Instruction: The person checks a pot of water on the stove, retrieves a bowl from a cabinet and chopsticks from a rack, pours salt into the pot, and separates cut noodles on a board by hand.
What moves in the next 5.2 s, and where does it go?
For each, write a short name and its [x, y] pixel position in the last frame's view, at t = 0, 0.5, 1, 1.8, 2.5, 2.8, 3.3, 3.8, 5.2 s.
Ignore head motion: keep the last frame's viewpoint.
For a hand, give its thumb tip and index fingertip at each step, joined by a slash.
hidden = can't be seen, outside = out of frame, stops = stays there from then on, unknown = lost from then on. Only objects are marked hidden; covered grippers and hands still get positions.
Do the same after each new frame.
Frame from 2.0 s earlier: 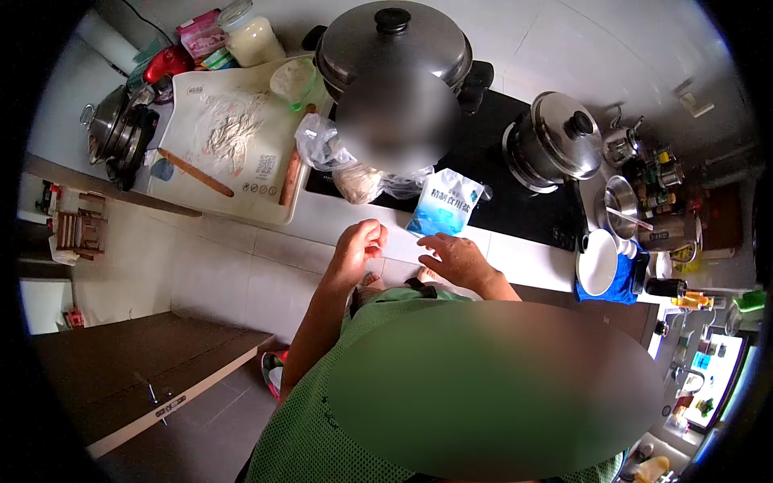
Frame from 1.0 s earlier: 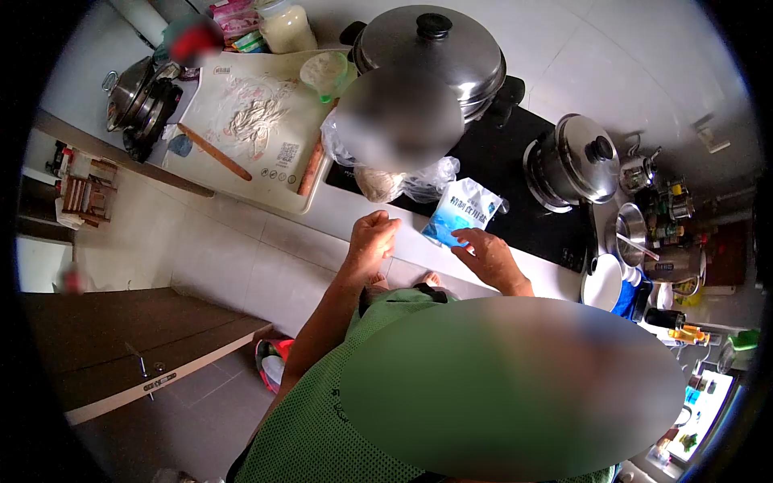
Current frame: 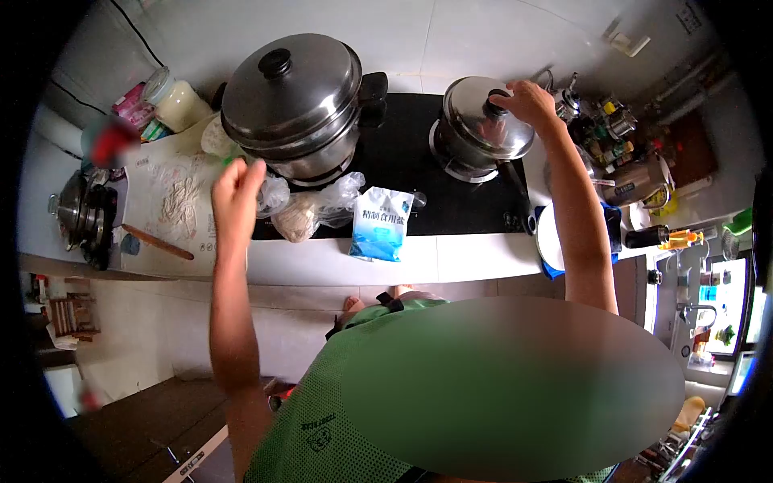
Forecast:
large steel steamer lid with black knob: [290, 88] [290, 88] [298, 88] [235, 44] [229, 66] [257, 65] [284, 77] [293, 90] [286, 88]
small steel saucepan lid with black knob: [488, 116] [487, 115] [487, 114] [443, 39] [282, 118] [293, 131] hidden hidden hidden
blue and white salt bag: [380, 225] [380, 225] [380, 225] [380, 225] [380, 225] [380, 225] [380, 225] [378, 224] [523, 127]
left hand: [260, 165]/[252, 187] [291, 61]/[266, 37] [292, 60]/[271, 52] [218, 5]/[196, 11] [206, 34]/[186, 31] [239, 33]/[218, 31] [272, 47]/[253, 40] [286, 59]/[267, 48] [293, 144]/[298, 138]
right hand: [493, 98]/[513, 91] [487, 107]/[507, 98] [491, 102]/[507, 97] [444, 24]/[462, 10] [290, 112]/[294, 100] [276, 105]/[270, 84] [393, 143]/[400, 134] [394, 227]/[396, 234] [538, 112]/[546, 120]

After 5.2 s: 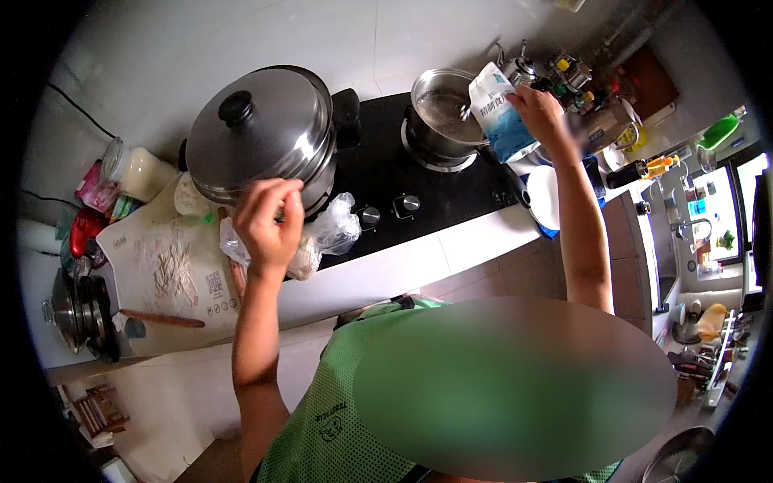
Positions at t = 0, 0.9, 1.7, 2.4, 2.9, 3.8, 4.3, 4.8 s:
blue and white salt bag: [500, 112] [503, 109] [504, 104] [363, 229] [333, 257] [314, 252] stops
left hand: [292, 191]/[295, 183] [386, 215]/[389, 216] [410, 225]/[412, 226] [337, 296]/[334, 289] [235, 365]/[237, 365] [169, 333]/[169, 331] [161, 285]/[158, 279] [143, 294]/[149, 289]
right hand: [511, 94]/[518, 99] [514, 95]/[522, 99] [524, 96]/[529, 103] [382, 228]/[372, 228] [273, 279]/[270, 261] [177, 270]/[173, 257] [171, 288]/[170, 264] [171, 279]/[167, 248]

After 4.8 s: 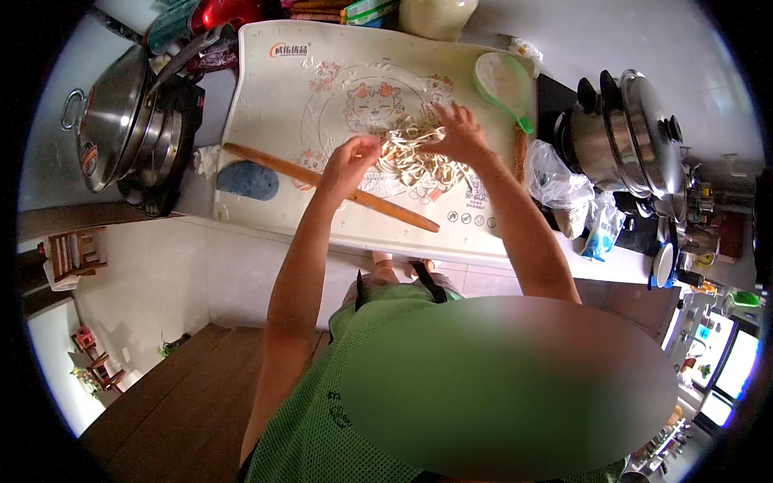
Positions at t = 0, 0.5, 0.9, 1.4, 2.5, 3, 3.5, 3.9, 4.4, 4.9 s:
pile of cut noodles: [419, 153] [427, 171] [437, 160] [452, 157] [454, 166] [446, 176] [446, 176] [441, 178] [461, 173] [461, 175]
left hand: [379, 149]/[375, 145] [357, 176]/[359, 171] [362, 178]/[366, 173] [385, 170]/[387, 166] [428, 183]/[419, 142] [410, 170]/[395, 142] [381, 171]/[372, 154] [380, 181]/[372, 166] [376, 181]/[370, 168] [378, 191]/[372, 177]
right hand: [424, 152]/[437, 112] [421, 157]/[420, 121] [459, 159]/[470, 117] [474, 152]/[481, 132] [474, 158]/[476, 153] [431, 183]/[442, 147] [479, 164]/[484, 159] [441, 195]/[448, 149] [500, 177]/[499, 166] [431, 182]/[428, 156]

